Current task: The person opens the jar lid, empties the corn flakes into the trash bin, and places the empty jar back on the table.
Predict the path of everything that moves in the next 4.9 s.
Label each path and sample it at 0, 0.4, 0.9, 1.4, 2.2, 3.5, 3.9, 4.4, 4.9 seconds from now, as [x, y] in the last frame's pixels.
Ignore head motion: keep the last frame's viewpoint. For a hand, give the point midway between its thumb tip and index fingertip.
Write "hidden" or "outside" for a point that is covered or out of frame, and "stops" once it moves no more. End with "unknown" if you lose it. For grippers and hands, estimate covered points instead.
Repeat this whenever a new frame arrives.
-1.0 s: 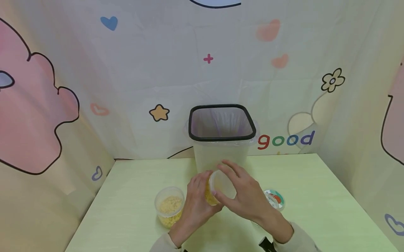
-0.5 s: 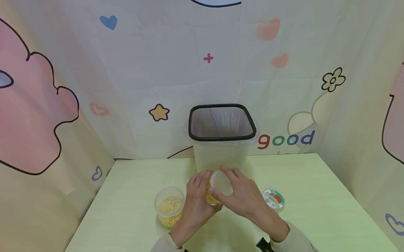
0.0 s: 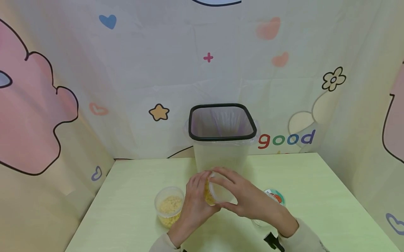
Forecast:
clear plastic jar: [211, 190] [211, 190] [212, 189] [211, 189] [210, 188] [205, 181] [200, 178] stops
round translucent plastic lid: [222, 187] [223, 187] [224, 186] [224, 186] [222, 186] [236, 187] [236, 192] [232, 203] [230, 213]
left hand: [217, 185] [219, 185] [219, 185] [219, 184] [218, 184] [208, 176] [204, 174] stops
right hand: [215, 189] [218, 191] [219, 171] [216, 177] [215, 187] [227, 185] [227, 191] [224, 201] [221, 211]

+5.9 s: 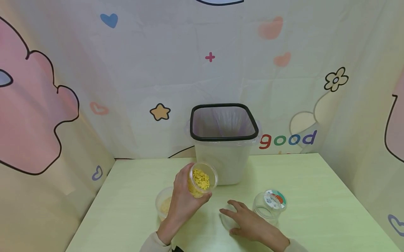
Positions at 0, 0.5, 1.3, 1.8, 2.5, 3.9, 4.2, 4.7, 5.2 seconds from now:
clear plastic jar: [201, 180] [201, 180] [198, 179] [197, 177] [194, 167] [189, 142] [188, 137] [187, 130] [191, 124]
left hand: [203, 175] [203, 176] [201, 175] [200, 172] [198, 164] [192, 140] [191, 135] [190, 129] [194, 123]
right hand: [224, 215] [224, 216] [217, 204] [218, 199] [225, 179] [235, 131] [238, 123] [240, 115] [245, 113]

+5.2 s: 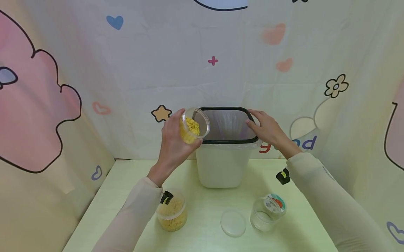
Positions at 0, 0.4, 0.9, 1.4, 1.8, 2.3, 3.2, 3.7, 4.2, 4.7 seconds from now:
clear plastic jar: [193, 126] [195, 124] [196, 118] [199, 111] [201, 108] [201, 108] [201, 111] stops
left hand: [195, 125] [198, 122] [199, 118] [203, 111] [204, 109] [205, 109] [205, 111] [206, 111] stops

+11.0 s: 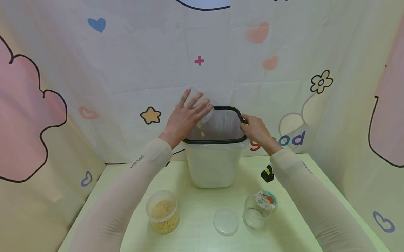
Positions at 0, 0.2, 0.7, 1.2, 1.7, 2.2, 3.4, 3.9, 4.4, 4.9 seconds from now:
clear plastic jar: [198, 109] [197, 108] [197, 108] [198, 109] [197, 110] [199, 111] hidden [202, 117] [200, 107] [201, 115]

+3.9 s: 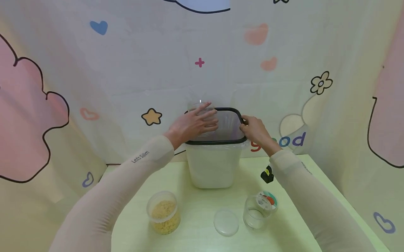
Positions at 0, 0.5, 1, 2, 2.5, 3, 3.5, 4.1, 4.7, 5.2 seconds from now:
clear plastic jar: [202, 118] [200, 108] [201, 116] [195, 109] [192, 107] [191, 111] [189, 114] [188, 120] [189, 127] [184, 132]
left hand: [203, 126] [205, 120] [204, 123] [197, 113] [191, 108] [187, 111] [185, 115] [185, 122] [186, 130] [184, 134]
right hand: [239, 120] [240, 120] [240, 121] [240, 121] [240, 120] [240, 120] [238, 119] [236, 118] [233, 125] [230, 136]

